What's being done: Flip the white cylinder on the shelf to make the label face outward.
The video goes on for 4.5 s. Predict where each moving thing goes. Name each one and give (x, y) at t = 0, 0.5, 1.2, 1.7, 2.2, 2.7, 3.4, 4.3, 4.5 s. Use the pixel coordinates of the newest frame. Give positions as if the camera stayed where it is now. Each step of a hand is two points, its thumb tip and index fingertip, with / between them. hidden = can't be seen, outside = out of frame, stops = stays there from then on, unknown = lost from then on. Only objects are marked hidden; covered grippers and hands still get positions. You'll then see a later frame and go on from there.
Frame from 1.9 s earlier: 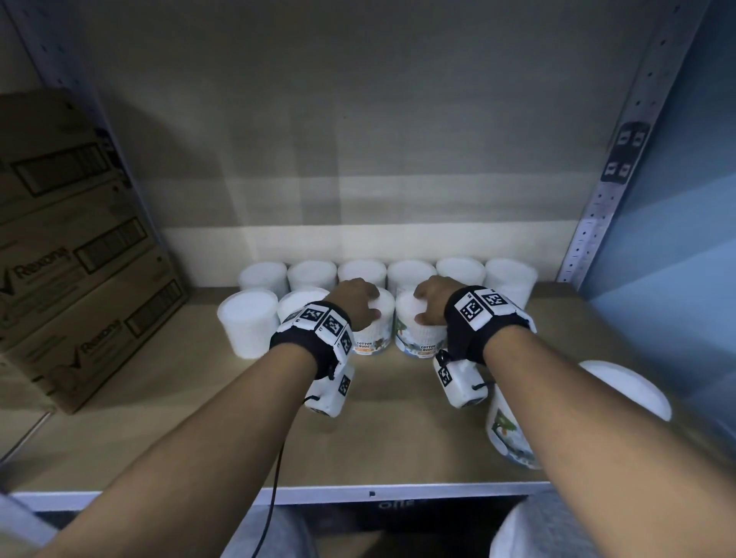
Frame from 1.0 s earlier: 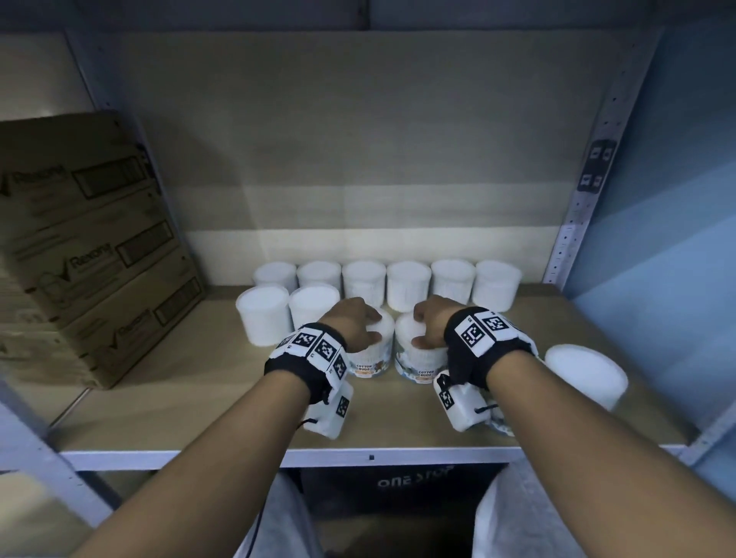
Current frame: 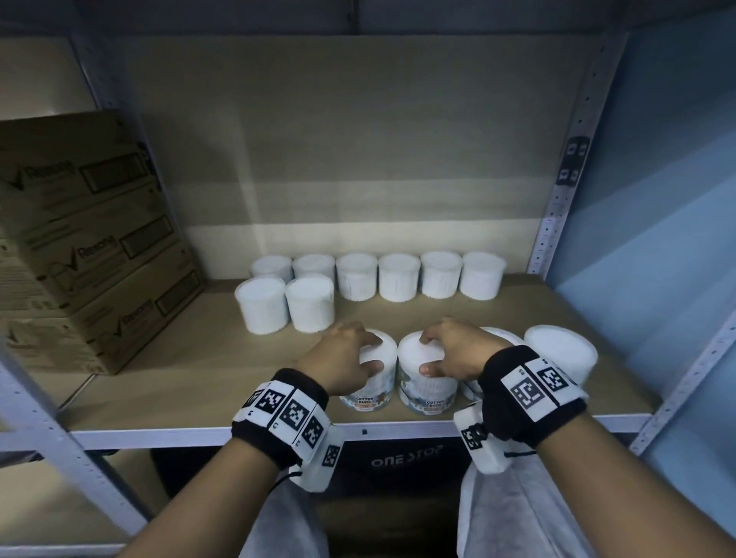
white cylinder with label: (371, 375) (376, 371) (365, 362) stops
left hand: (382, 359)/(380, 334) (384, 356)/(384, 335) (285, 309)/(284, 292) (265, 285)/(259, 274) (268, 291)/(262, 278) stops
right hand: (417, 366)/(422, 336) (420, 364)/(421, 334) (329, 297)/(333, 290) (301, 290)/(306, 278) (299, 299)/(306, 281) (308, 288)/(305, 276) (321, 291)/(301, 282) (326, 290)/(306, 276) (308, 294)/(310, 277)

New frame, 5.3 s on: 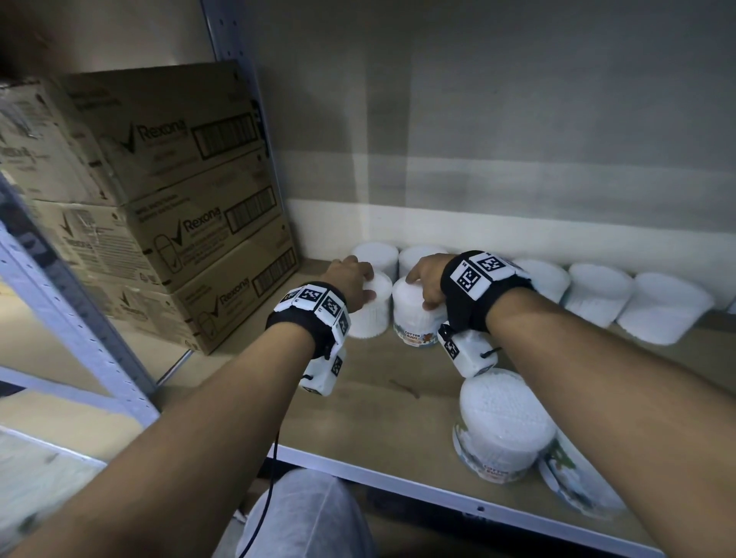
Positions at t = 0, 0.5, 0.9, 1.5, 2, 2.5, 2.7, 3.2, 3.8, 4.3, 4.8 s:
left hand: (372, 292)/(368, 276) (371, 292)/(370, 275) (354, 287)/(380, 277) (369, 290)/(378, 274) (382, 287)/(367, 271) (358, 287)/(382, 275) (377, 284)/(371, 270) (374, 288)/(378, 270) (383, 285)/(365, 273) (372, 289)/(373, 271) (365, 299)/(373, 279)
right hand: (423, 315)/(411, 288) (411, 316)/(411, 288) (412, 313)/(410, 285) (411, 314)/(411, 286) (414, 312)/(412, 284) (413, 316)/(415, 287) (414, 316)/(416, 288) (410, 319)/(412, 288) (409, 315)/(409, 285) (408, 316)/(407, 288) (409, 325)/(417, 292)

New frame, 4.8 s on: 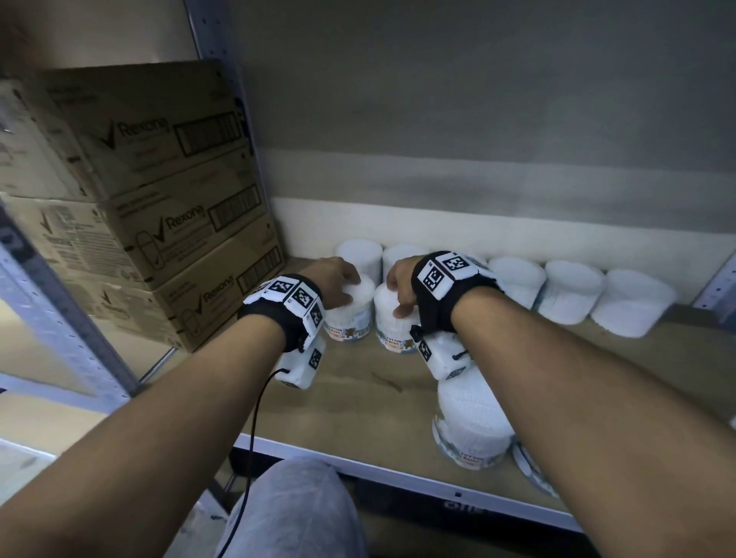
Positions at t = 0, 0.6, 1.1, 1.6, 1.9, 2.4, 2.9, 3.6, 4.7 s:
white cylinder with label: (350, 309) (327, 353) (327, 374) (329, 376) (285, 352) stops
white cylinder with label: (397, 319) (385, 369) (389, 401) (394, 401) (464, 415) stops
left hand: (348, 296)/(357, 277) (321, 349)/(332, 325) (323, 376)/(336, 350) (329, 377)/(344, 356) (355, 354)/(369, 329) (495, 286)/(494, 264) (590, 277)/(584, 258) (595, 281)/(581, 264) (593, 283)/(583, 267)
right hand: (391, 321)/(400, 289) (382, 373)/(378, 333) (387, 415)/(377, 366) (390, 414)/(379, 362) (405, 371)/(402, 335) (568, 308)/(565, 296) (648, 285)/(651, 276) (638, 294)/(644, 273) (661, 297)/(626, 275)

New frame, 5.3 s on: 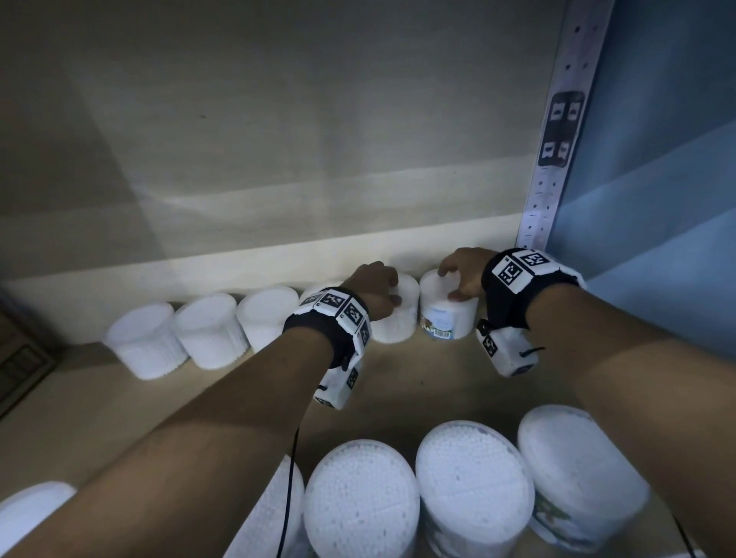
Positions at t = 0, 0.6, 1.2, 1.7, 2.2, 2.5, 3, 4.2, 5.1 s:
white cylinder with label: (396, 309) (398, 310) (398, 310) (397, 311) (400, 314) (398, 313) (400, 311) (394, 310) (403, 338)
white cylinder with label: (446, 306) (448, 305) (446, 305) (448, 306) (448, 306) (448, 306) (449, 306) (448, 306) (460, 335)
left hand: (398, 296)/(393, 279) (398, 298)/(394, 280) (398, 298)/(393, 281) (387, 297)/(401, 280) (414, 294)/(395, 275) (400, 296)/(409, 275) (416, 291)/(392, 271) (390, 293)/(402, 271) (417, 324)/(399, 302)
right hand: (449, 297)/(443, 271) (433, 294)/(449, 270) (432, 292)/(448, 268) (442, 295)/(442, 267) (442, 293)/(443, 267) (442, 294)/(443, 268) (443, 295)/(443, 268) (444, 295)/(444, 268) (450, 338)/(449, 300)

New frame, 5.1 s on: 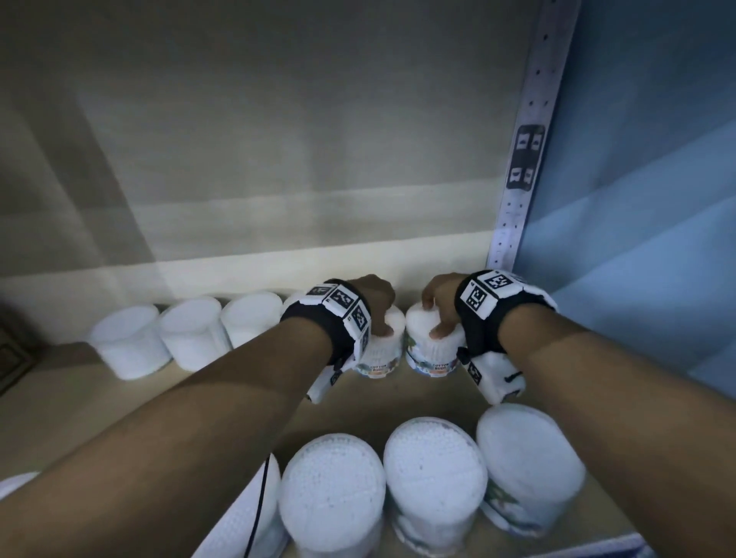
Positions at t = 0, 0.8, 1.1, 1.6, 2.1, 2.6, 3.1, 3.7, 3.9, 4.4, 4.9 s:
white cylinder with label: (381, 344) (418, 386) (403, 390) (402, 410) stops
white cylinder with label: (434, 342) (467, 385) (466, 386) hidden hidden hidden hidden hidden hidden hidden hidden
white cylinder with label: (252, 318) (252, 318) (252, 318) (252, 318) (257, 330) stops
white cylinder with label: (301, 311) (301, 311) (301, 311) (301, 311) (301, 324) stops
left hand: (393, 330)/(377, 310) (404, 419)/(400, 383) (399, 372)/(399, 350) (264, 305)/(268, 284) (264, 313)/(264, 295) (264, 317)/(265, 300) stops
right hand: (424, 344)/(425, 309) (471, 401)/(460, 357) (452, 375)/(445, 344) (320, 308)/(325, 293) (292, 320)/(311, 295) (327, 304)/(298, 301) (300, 317)/(310, 292) (294, 317)/(313, 289) (296, 321)/(310, 291) (294, 319)/(311, 294) (321, 312)/(299, 292)

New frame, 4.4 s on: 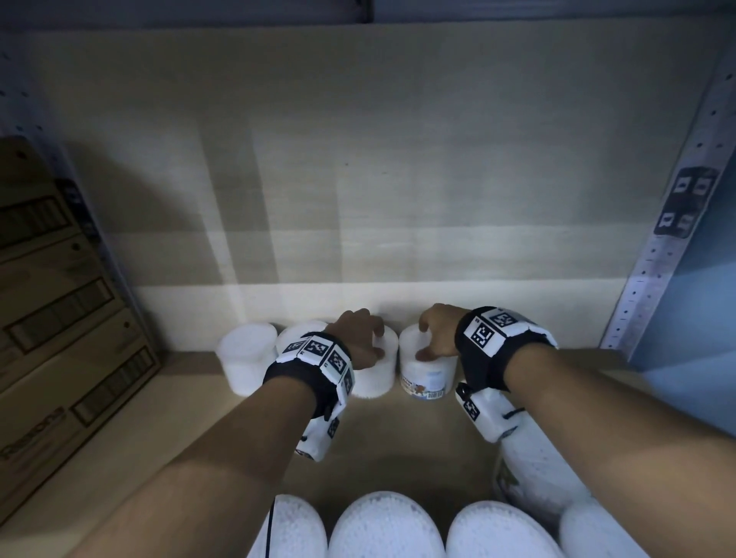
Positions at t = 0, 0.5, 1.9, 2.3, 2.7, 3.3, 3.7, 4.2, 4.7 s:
white cylinder with label: (375, 365) (374, 364) (376, 362) (376, 361) (374, 360) (374, 359) (373, 359) (377, 375) (389, 442)
white cylinder with label: (428, 364) (428, 363) (427, 363) (427, 363) (427, 363) (428, 363) (427, 363) (432, 375) (454, 444)
left hand: (383, 350)/(381, 333) (382, 350)/(381, 334) (368, 340)/(386, 320) (389, 347)/(375, 322) (373, 339)/(384, 313) (378, 346)/(377, 319) (379, 345)/(373, 320) (383, 360)/(382, 329) (386, 436)/(388, 379)
right hand: (413, 354)/(424, 329) (441, 351)/(413, 326) (442, 351)/(414, 330) (443, 350)/(413, 329) (442, 349)/(413, 329) (442, 351)/(412, 330) (414, 357)/(418, 329) (441, 374)/(418, 343) (467, 450)/(435, 402)

